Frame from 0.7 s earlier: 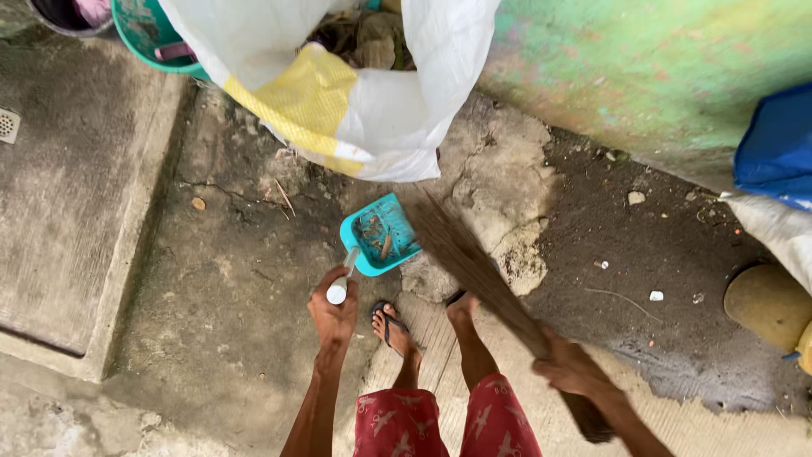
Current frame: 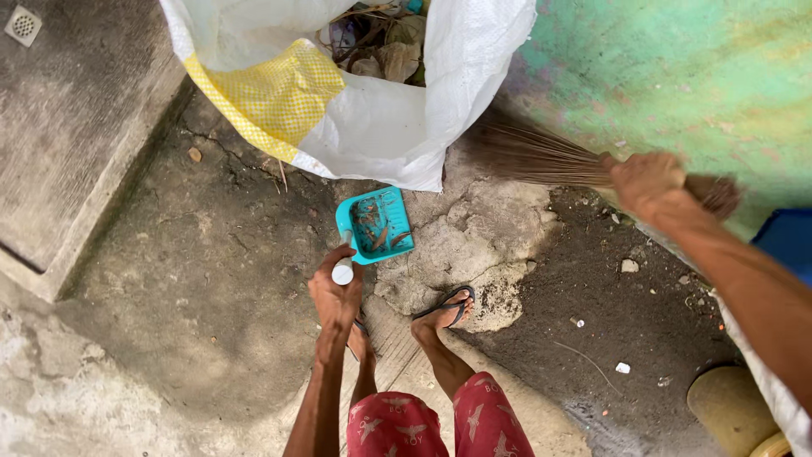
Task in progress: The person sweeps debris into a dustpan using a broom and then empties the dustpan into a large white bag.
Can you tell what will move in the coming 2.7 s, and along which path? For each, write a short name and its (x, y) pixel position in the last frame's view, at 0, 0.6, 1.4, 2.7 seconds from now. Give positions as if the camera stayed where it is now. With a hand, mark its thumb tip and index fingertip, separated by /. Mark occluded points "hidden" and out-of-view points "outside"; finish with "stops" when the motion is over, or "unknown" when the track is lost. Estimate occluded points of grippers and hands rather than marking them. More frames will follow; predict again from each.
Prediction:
turquoise long-handled dustpan: (373, 226) (382, 230) (386, 231) (311, 244)
brown stick broom: (590, 169) (567, 167) (552, 255) (403, 326)
left hand: (356, 262)/(352, 252) (355, 262)/(351, 253) (345, 278)/(331, 255) (275, 292)/(256, 281)
right hand: (631, 198)/(610, 170) (616, 208)/(588, 164) (602, 300)/(584, 258) (384, 375)/(411, 346)

